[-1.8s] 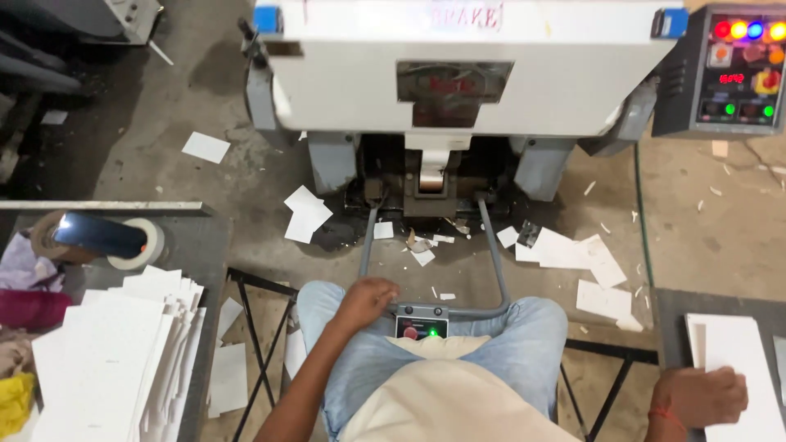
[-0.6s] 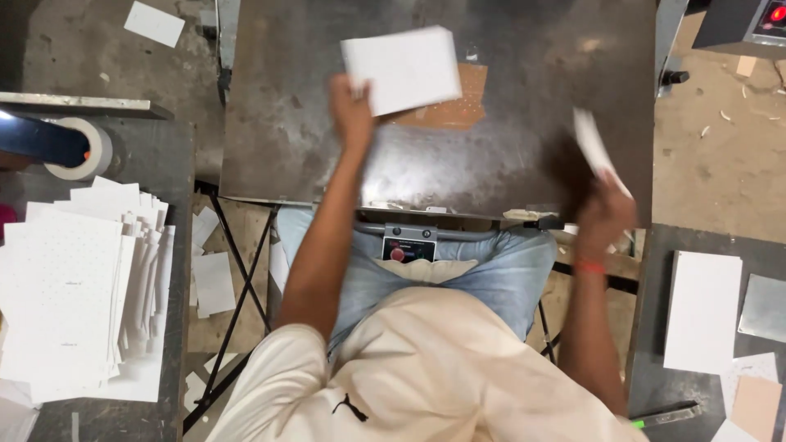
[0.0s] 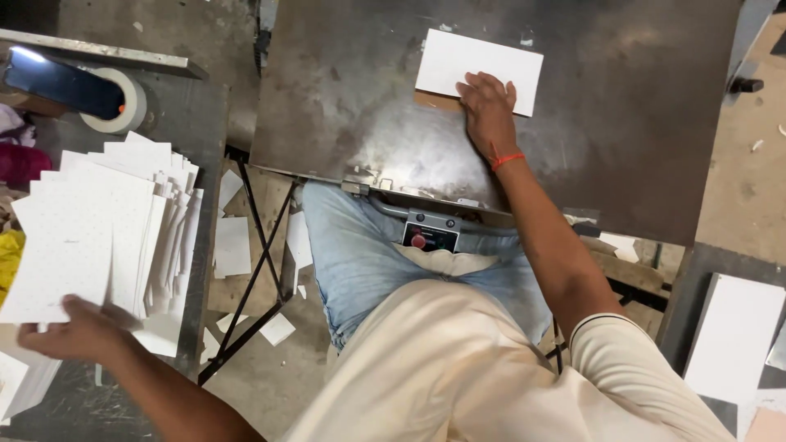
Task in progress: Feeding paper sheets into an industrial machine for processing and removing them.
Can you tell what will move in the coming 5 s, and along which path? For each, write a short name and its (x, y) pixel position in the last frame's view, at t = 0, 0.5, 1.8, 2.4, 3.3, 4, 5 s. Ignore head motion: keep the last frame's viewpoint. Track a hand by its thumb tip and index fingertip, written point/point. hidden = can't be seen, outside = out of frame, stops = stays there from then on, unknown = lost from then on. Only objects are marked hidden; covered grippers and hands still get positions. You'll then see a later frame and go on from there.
white paper sheet: (64, 252) (78, 268) (78, 268) (78, 268) (78, 268) (78, 268) hidden
white paper sheet: (479, 72) (481, 72) hidden hidden (513, 26) (481, 83) (84, 271)
white paper sheet: (734, 338) (734, 338) (734, 338) (734, 338) (743, 345) (600, 130) (483, 75)
left hand: (61, 299)/(20, 310) (104, 288)/(52, 295) (144, 268)/(116, 269) (145, 271)/(112, 271) (429, 110)/(431, 106) (436, 80)/(410, 64) (95, 276)/(73, 274)
right hand: (466, 103)/(458, 88) (466, 98)/(463, 91) (729, 304)/(763, 324) (698, 342)/(725, 353) (737, 355)/(742, 355) (604, 164)/(604, 137) (466, 107)/(460, 90)

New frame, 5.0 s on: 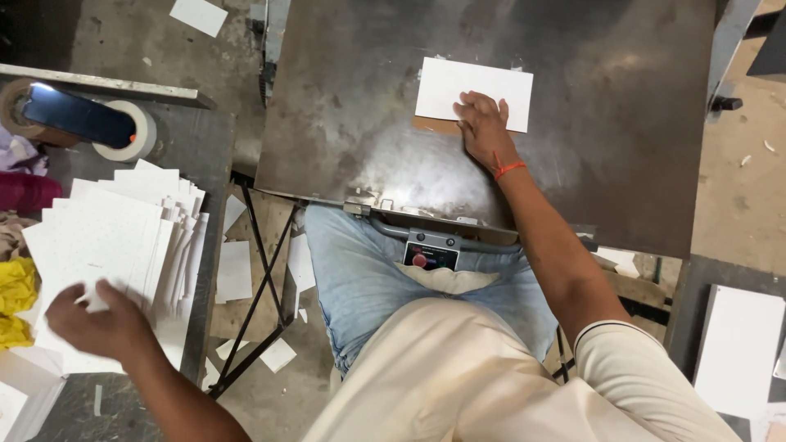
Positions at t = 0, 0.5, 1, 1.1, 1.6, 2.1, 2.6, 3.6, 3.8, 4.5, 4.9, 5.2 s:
white paper sheet: (474, 93) (474, 95) (493, 44) (493, 44) hidden hidden hidden (430, 93) (332, 107) (106, 295) stops
white paper sheet: (741, 350) (741, 350) (741, 350) (741, 350) (741, 350) (753, 388) (761, 384) (781, 302) (698, 195) (475, 95) (472, 86) (474, 93)
left hand: (104, 298)/(83, 295) (110, 270)/(108, 269) (133, 270)/(116, 273) (135, 271)/(118, 274) (141, 288)/(116, 288) (349, 246)/(347, 240) (447, 227)/(445, 223) (383, 110)/(374, 110) (284, 154)/(271, 155) (138, 309)/(119, 305) (151, 297)/(132, 294) (154, 297)/(133, 296)
right hand: (460, 124)/(454, 108) (460, 126)/(492, 107) (509, 145)/(519, 125) (538, 155)/(547, 138) (686, 336)/(733, 365) (718, 361)/(722, 369) (703, 359)/(715, 358) (741, 315)/(735, 301) (671, 243)/(668, 230) (465, 123)/(457, 108) (461, 112)/(459, 101) (463, 123)/(478, 99)

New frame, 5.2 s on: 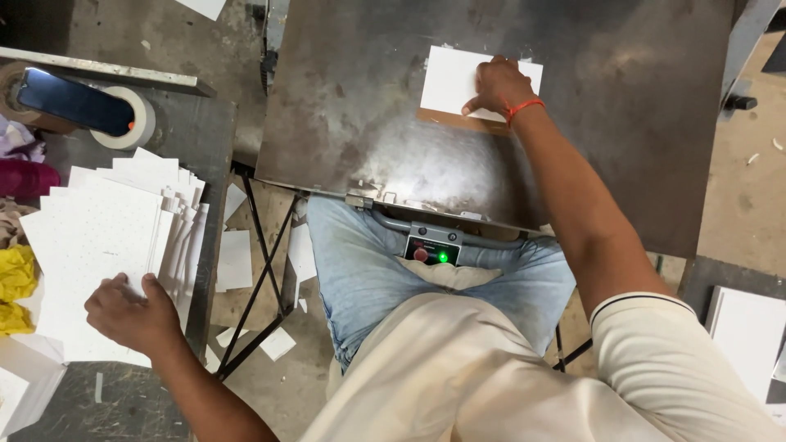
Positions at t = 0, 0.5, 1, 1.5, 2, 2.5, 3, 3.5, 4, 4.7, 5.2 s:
white paper sheet: (479, 85) (516, 19) hidden hidden hidden (505, 83) (411, 100) (94, 271) (104, 274) stops
white paper sheet: (749, 350) (749, 350) (749, 350) (744, 359) (746, 356) (756, 356) (599, 139) (487, 84) (486, 87) (480, 83) outside
left hand: (150, 286)/(128, 285) (160, 291)/(135, 294) (246, 228)/(233, 222) (385, 232)/(384, 228) (405, 203)/(401, 202) (455, 71)/(436, 65) (365, 116)/(355, 111) (103, 323)/(56, 341) (333, 236)/(328, 228) (145, 268)/(130, 272) (160, 266)/(135, 275)
right hand: (467, 116)/(483, 91) (497, 85)/(508, 70) (729, 332)/(754, 348) (697, 354)/(728, 380) (716, 358)/(743, 370) (741, 375)/(742, 375) (600, 181)/(598, 161) (490, 118)/(474, 102) (478, 113)/(476, 99) (468, 114)/(488, 87) (630, 162)/(644, 151)

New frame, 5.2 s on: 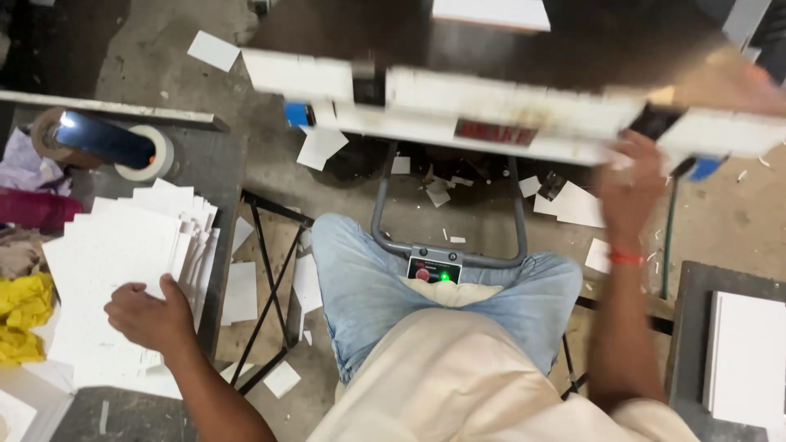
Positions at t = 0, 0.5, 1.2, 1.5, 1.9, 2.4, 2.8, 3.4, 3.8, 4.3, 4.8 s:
white paper sheet: (491, 12) (491, 12) (491, 12) (491, 12) (491, 12) (464, 118) (286, 118) (111, 268) (112, 274) (115, 281) (117, 308)
white paper sheet: (750, 359) (750, 359) (742, 375) (740, 355) (738, 350) (716, 272) (494, 135) (466, 110) (464, 106) (468, 95) hidden
left hand: (167, 285)/(144, 294) (278, 235)/(266, 230) (391, 237)/(393, 238) (406, 240)/(408, 237) (421, 119)/(423, 123) (432, 122)/(399, 112) (264, 164)/(246, 166) (124, 316)/(86, 314) (176, 264)/(133, 247) (179, 263)/(125, 250) (184, 266)/(133, 257)
right hand: (607, 165)/(619, 155) (688, 355)/(725, 380) (710, 375)/(727, 391) (690, 333)/(769, 347) (703, 351)/(724, 360) (708, 262)/(700, 255) (495, 158)/(481, 141) (455, 136)/(448, 126) (456, 125)/(462, 112) (457, 121)/(479, 96) (585, 143)/(595, 131)

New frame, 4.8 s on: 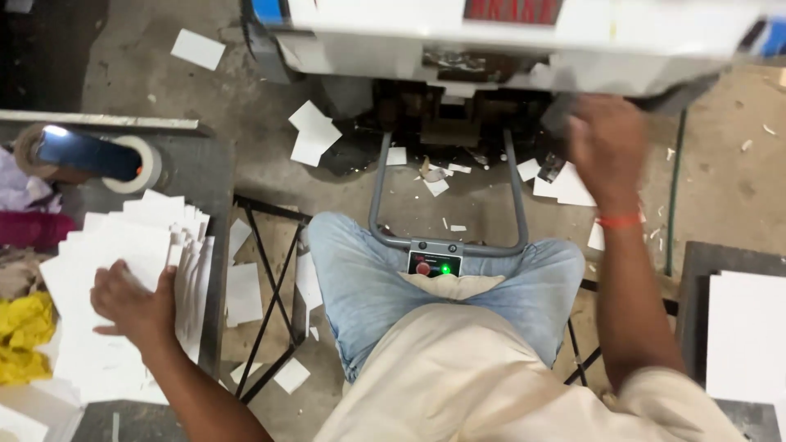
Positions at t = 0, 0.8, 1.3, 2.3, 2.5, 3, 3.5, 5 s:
white paper sheet: hidden hidden hidden (305, 124) (122, 232) (108, 297) stops
white paper sheet: (749, 336) (722, 346) (742, 342) (593, 154) (487, 121) (453, 88) (450, 86) hidden
left hand: (175, 270)/(122, 263) (394, 253)/(395, 248) (398, 176)/(398, 176) (267, 174)/(260, 174) (108, 292)/(99, 291) (117, 314)/(90, 310) (130, 295)/(120, 284) (139, 307)/(126, 304)
right hand: (578, 124)/(587, 111) (705, 333)/(716, 341) (697, 338)/(710, 338) (580, 185)/(580, 157) (477, 147)/(464, 129) (444, 118)/(434, 105) (446, 108)/(454, 90) (681, 311)/(714, 325)

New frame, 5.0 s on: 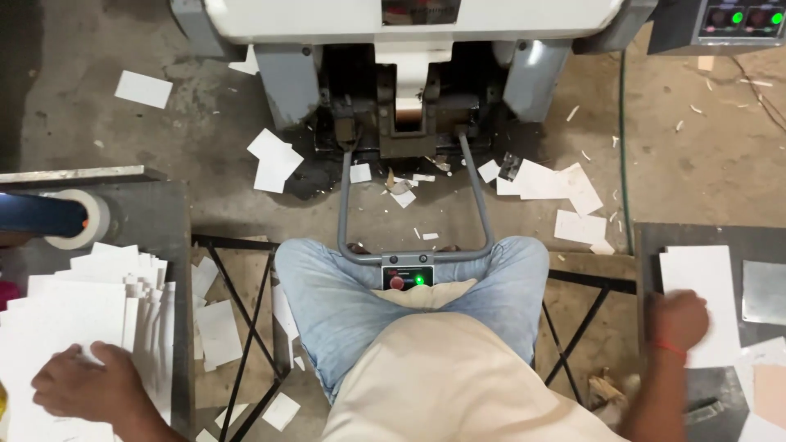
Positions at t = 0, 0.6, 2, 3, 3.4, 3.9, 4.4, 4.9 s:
white paper sheet: hidden hidden (219, 164) (65, 362) stops
white paper sheet: (701, 304) (720, 320) (530, 152) (415, 110) (415, 110) (408, 75) hidden hidden
white paper sheet: hidden hidden (694, 296) (694, 296) (694, 296) (694, 296) (694, 296) (712, 298)
left hand: (103, 366)/(87, 365) (228, 294)/(229, 291) (196, 230)/(175, 234) (82, 356)/(80, 350) (76, 348)/(75, 347) (81, 352)/(75, 349) (108, 357)/(81, 360) (116, 355)/(82, 362)
right hand: (649, 295)/(681, 305) (690, 322)/(685, 322) (526, 177)/(520, 156) (409, 137)/(400, 127) (411, 137)/(421, 111) (402, 101)/(415, 74) (654, 240)/(682, 256) (680, 297)/(690, 299)

